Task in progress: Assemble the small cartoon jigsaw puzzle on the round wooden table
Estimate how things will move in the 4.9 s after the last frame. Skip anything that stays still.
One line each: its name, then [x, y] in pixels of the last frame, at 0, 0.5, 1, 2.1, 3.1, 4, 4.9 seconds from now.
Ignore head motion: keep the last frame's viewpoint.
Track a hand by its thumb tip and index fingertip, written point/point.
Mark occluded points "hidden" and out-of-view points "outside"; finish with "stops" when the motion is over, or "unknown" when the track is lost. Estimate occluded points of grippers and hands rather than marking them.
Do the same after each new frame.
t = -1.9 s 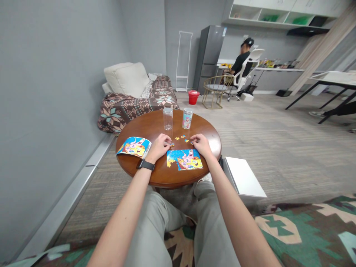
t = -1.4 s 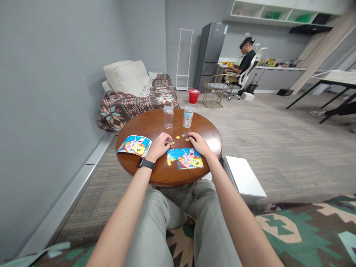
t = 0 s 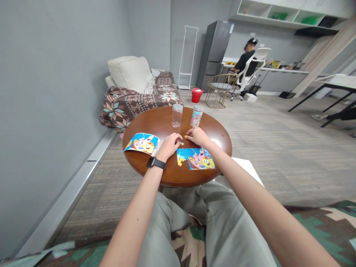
yellow jigsaw piece: [185, 137] [184, 140] [182, 156] [186, 154] [186, 158] [185, 160] [183, 160]
right hand: [185, 137]/[186, 137] [186, 141]/[184, 139] [184, 156]/[181, 157] [189, 156]/[184, 155] [186, 157]/[185, 158] [187, 160]/[184, 161] [187, 162]/[180, 160]

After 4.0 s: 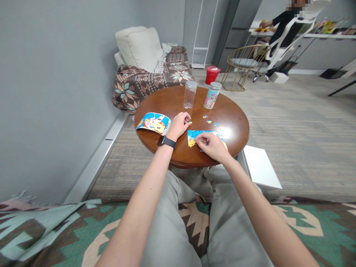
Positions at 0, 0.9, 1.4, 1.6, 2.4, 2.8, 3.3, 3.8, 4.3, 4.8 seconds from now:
right hand: [198, 142]/[194, 143] [198, 144]/[190, 141] [197, 146]/[193, 146] [194, 147]/[193, 145] [196, 139]/[190, 141] [195, 140]/[190, 143] [201, 143]/[192, 144] [202, 150]/[192, 148] stops

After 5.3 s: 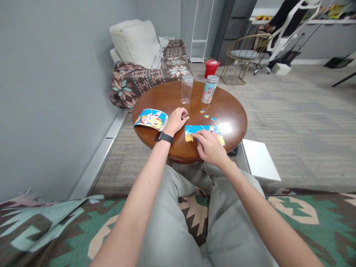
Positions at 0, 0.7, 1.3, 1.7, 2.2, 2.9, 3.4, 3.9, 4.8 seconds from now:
yellow and blue jigsaw piece: [187, 117] [187, 118] [184, 125] [184, 122] [184, 122] [186, 123] stops
left hand: [187, 118]/[188, 117] [186, 119]/[188, 118] [185, 127]/[183, 125] [186, 122]/[181, 121] [185, 123]/[184, 119] [186, 125]/[183, 121] [187, 126]/[184, 121] [187, 125]/[184, 122] [188, 125]/[184, 119]
right hand: [199, 144]/[189, 139] [204, 137]/[199, 135] [204, 137]/[199, 135] stops

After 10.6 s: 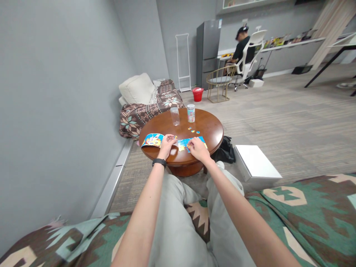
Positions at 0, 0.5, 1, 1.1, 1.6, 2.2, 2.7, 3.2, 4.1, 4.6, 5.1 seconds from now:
yellow and blue jigsaw piece: [176, 138] [177, 139] [177, 139] [177, 139] [178, 140] [180, 140] [182, 143] [180, 142] [184, 144] [180, 142] [180, 143]
left hand: [177, 140]/[173, 137] [176, 139]/[174, 136] [178, 139]/[175, 139] [178, 138]/[176, 139] [178, 139]/[177, 138] [181, 140]/[180, 140] [181, 144]/[182, 142] [179, 143]/[181, 142] [184, 143]/[185, 144] [179, 141]/[181, 143] [179, 143]/[181, 145]
right hand: [192, 145]/[189, 146] [192, 145]/[188, 146] [192, 146]/[188, 147] [192, 145]/[188, 146] [192, 143]/[188, 146] [191, 144]/[188, 146] [187, 147]/[181, 147] [188, 146]/[184, 146] [187, 146]/[185, 146] [186, 148]/[185, 147] [185, 149]/[184, 150]

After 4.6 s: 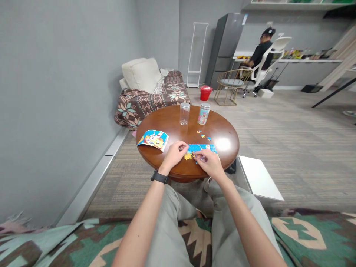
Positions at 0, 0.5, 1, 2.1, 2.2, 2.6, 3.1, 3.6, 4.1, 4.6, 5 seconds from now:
yellow and blue jigsaw piece: [187, 148] [188, 150] [188, 150] [190, 155] [190, 155] [190, 156] [191, 156] [192, 157] hidden hidden hidden
left hand: [188, 147]/[189, 149] [187, 149]/[189, 152] [187, 149]/[188, 151] [187, 156]/[192, 154] [187, 156]/[192, 154] [188, 156]/[192, 154] [188, 154]/[191, 154] [192, 157]/[194, 149] [198, 158]/[200, 152] [193, 154]/[195, 146] [195, 155]/[194, 146]
right hand: [195, 157]/[193, 156] [194, 159]/[191, 158] [201, 158]/[193, 157] [198, 157]/[194, 154] [198, 157]/[193, 155] [197, 159]/[192, 160] [198, 157]/[193, 160] [208, 151]/[202, 155] [217, 149]/[211, 154] [210, 140]/[208, 137] [201, 136]/[201, 137]

